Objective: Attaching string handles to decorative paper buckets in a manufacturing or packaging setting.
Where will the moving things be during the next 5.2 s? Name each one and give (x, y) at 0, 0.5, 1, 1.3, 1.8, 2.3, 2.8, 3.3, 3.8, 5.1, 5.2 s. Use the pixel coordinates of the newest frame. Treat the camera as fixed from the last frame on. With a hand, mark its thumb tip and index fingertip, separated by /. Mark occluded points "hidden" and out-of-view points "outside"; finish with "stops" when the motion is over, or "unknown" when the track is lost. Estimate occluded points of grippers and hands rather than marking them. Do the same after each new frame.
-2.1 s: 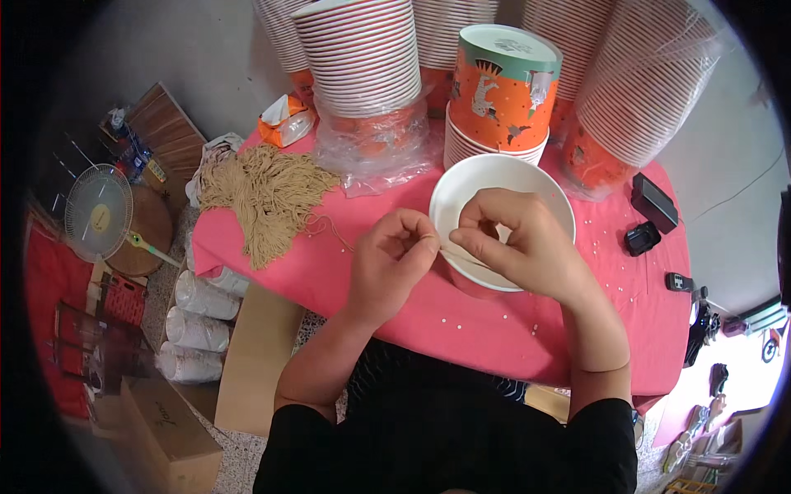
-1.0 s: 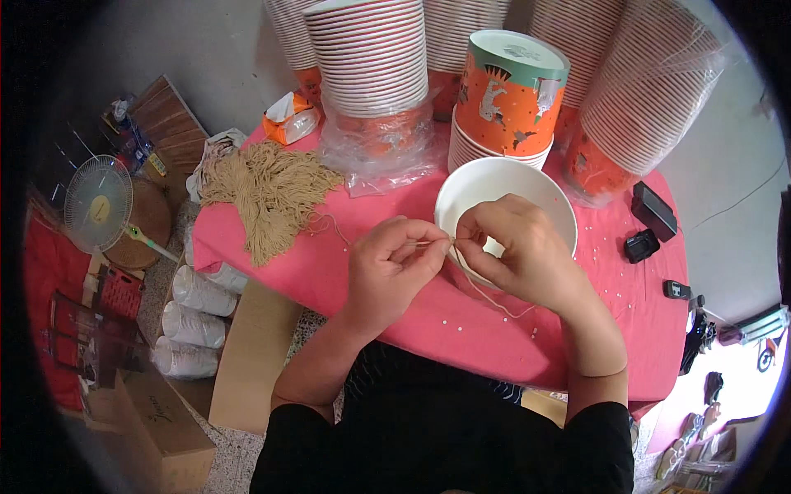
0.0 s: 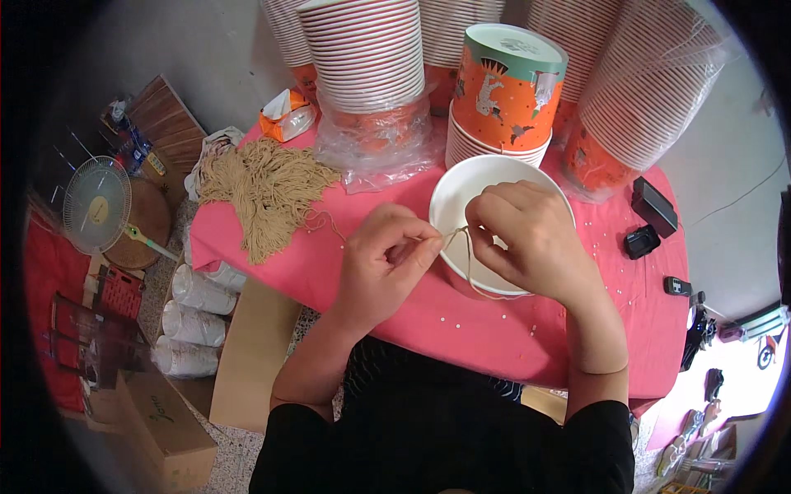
orange and green paper bucket: (501, 227) (501, 227) (501, 227) (501, 227) (497, 223) (482, 219) (482, 219) (482, 219) (480, 216) (489, 219) (490, 220)
tan string: (470, 253) (462, 250) (495, 210) (528, 198) (540, 181) (533, 169) (497, 210) (459, 220) (470, 228) (484, 212) (485, 212)
left hand: (436, 243)/(432, 235) (445, 234)/(441, 226) (443, 239)/(442, 232) (435, 252)/(439, 245) (458, 279)/(452, 258) (473, 235)/(490, 211) (442, 266)/(454, 267) (463, 254)/(458, 253) (481, 297)/(482, 276) (439, 281)/(449, 265) (439, 275)/(448, 259)
right hand: (480, 236)/(489, 221) (473, 237)/(485, 223) (507, 216)/(519, 213) (580, 166)/(588, 173) (588, 164)/(590, 158) (554, 193)/(541, 180) (556, 149)/(548, 134) (480, 263)/(460, 215) (525, 228)/(523, 222) (501, 301)/(495, 289) (500, 302)/(490, 287)

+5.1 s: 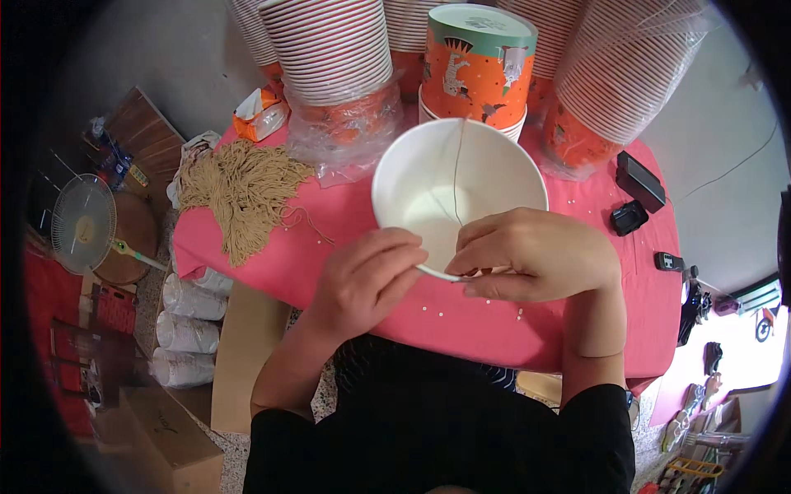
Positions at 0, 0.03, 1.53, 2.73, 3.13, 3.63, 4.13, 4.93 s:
tan string: (455, 195) (456, 195) (443, 226) (421, 219) (446, 218) (451, 229) (448, 227) (438, 241)
left hand: (414, 270)/(422, 253) (414, 264)/(421, 247) (401, 220)/(400, 208) (403, 228)/(415, 228) (416, 241)/(425, 240) (416, 233)/(423, 233) (418, 228)/(428, 221) (431, 248)/(427, 244)
right hand: (479, 287)/(472, 275) (478, 288)/(467, 273) (456, 229)/(444, 215) (437, 243)/(437, 228) (466, 223)/(469, 208) (480, 223)/(479, 216) (472, 226)/(471, 216) (452, 241)/(456, 233)

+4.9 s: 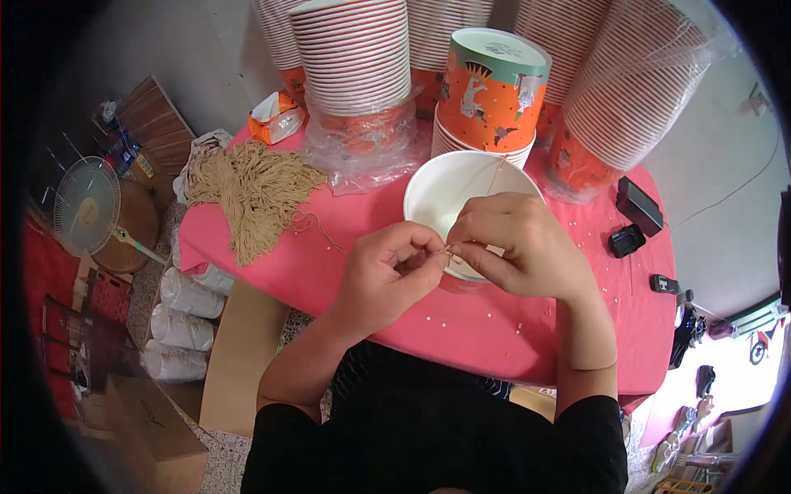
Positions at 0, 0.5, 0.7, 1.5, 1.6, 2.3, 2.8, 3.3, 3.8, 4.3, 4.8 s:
orange and green paper bucket: (473, 222) (473, 222) (473, 222) (473, 222) (473, 222) (473, 222) (473, 222) (473, 222) (473, 222) (478, 218) (441, 199)
tan string: (449, 252) (450, 262) (446, 257) (432, 245) (433, 243) (440, 236) (442, 234) (432, 249) (485, 232) (519, 202) (499, 223)
left hand: (441, 259)/(438, 254) (434, 260)/(439, 254) (428, 254)/(431, 246) (415, 243)/(422, 237) (416, 247)/(425, 239) (422, 245)/(420, 238) (407, 248)/(407, 235) (419, 256)/(419, 251) (422, 269)/(426, 264) (431, 276)/(433, 263) (381, 240)/(367, 221)
right hand: (463, 253)/(467, 246) (457, 264)/(462, 266) (451, 261)/(462, 259) (440, 250)/(440, 237) (441, 250)/(444, 237) (454, 244)/(459, 230) (454, 243)/(457, 225) (454, 259)/(452, 241) (517, 236)/(520, 204) (565, 177)/(571, 165) (556, 246)/(564, 216)

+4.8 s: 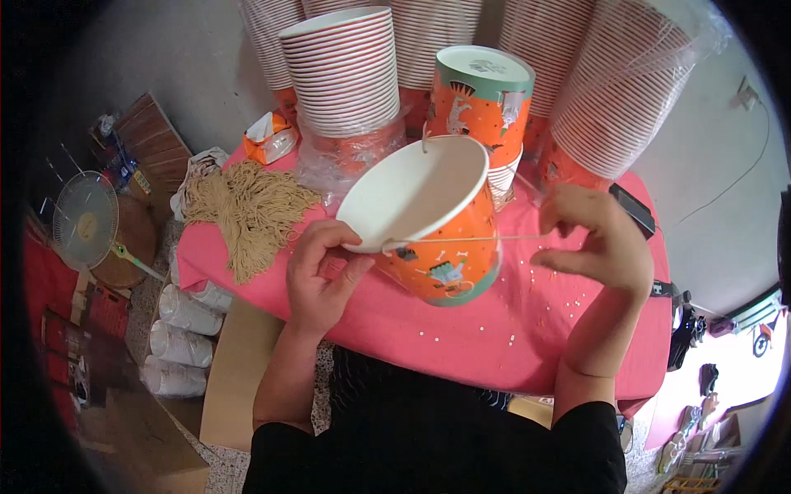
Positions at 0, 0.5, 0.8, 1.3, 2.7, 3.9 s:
orange and green paper bucket: (426, 220) (430, 202) (492, 63) (483, 75) (477, 104) (477, 104)
tan string: (488, 238) (498, 190) (502, 163) (507, 123) hidden hidden
left hand: (373, 259)/(358, 241) (338, 204)/(347, 192) (376, 200)/(379, 194) (386, 215)/(389, 210) (397, 222)/(399, 216) (398, 222)/(400, 216)
right hand: (542, 260)/(548, 230) (509, 235)/(534, 209) (592, 17)/(576, 35) (531, 29)/(541, 57) (402, 16)/(405, 0) (358, 18)/(367, 13)

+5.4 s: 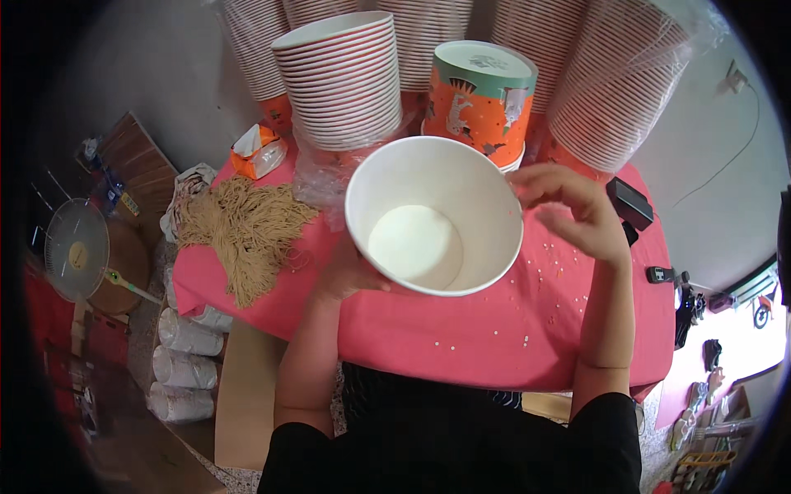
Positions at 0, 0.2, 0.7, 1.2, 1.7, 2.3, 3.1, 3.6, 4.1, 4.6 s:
orange and green paper bucket: (433, 216) (446, 229) (440, 254) (446, 232) (449, 227) (435, 221) (445, 228) (457, 236) (475, 241) (472, 240)
tan string: (302, 259) (302, 259) (302, 259) (302, 259) (302, 259) (302, 259) (302, 259) (302, 259) (320, 268) (334, 282)
left hand: (394, 291)/(381, 208) (405, 297)/(389, 208) (375, 259)/(397, 216) (409, 288)/(395, 201) (459, 295)/(394, 203) (456, 286)/(394, 202) (462, 281)/(412, 213) (391, 277)/(378, 245) (312, 261)/(309, 258) (335, 280)/(330, 278)
right hand: (537, 216)/(529, 195) (532, 191)/(519, 175) (525, 215)/(513, 192) (495, 256)/(488, 227) (469, 284)/(445, 257) (467, 273)/(449, 245) (459, 272)/(460, 268) (475, 288)/(465, 273) (464, 291)/(457, 273) (464, 288)/(458, 272)

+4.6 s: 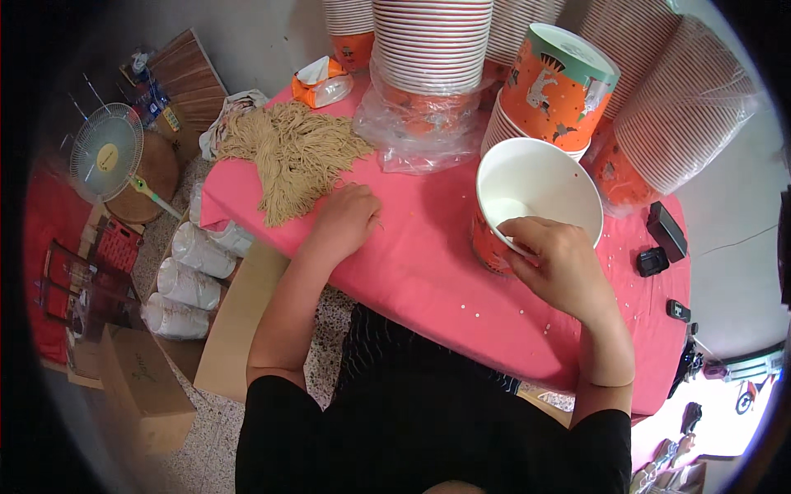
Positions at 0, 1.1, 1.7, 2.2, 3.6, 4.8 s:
tan string: (374, 220) (376, 217) (381, 215) (381, 214) (519, 228) (529, 215)
left hand: (374, 220)/(370, 217) (474, 254)/(475, 246) (479, 238)/(469, 213) (482, 235)/(473, 208) (431, 226)/(455, 223) (490, 211)/(495, 212)
right hand: (510, 253)/(508, 236) (519, 256)/(519, 234) (513, 230)/(507, 218) (508, 227)/(499, 216) (687, 197)/(684, 188) (541, 210)/(541, 202)

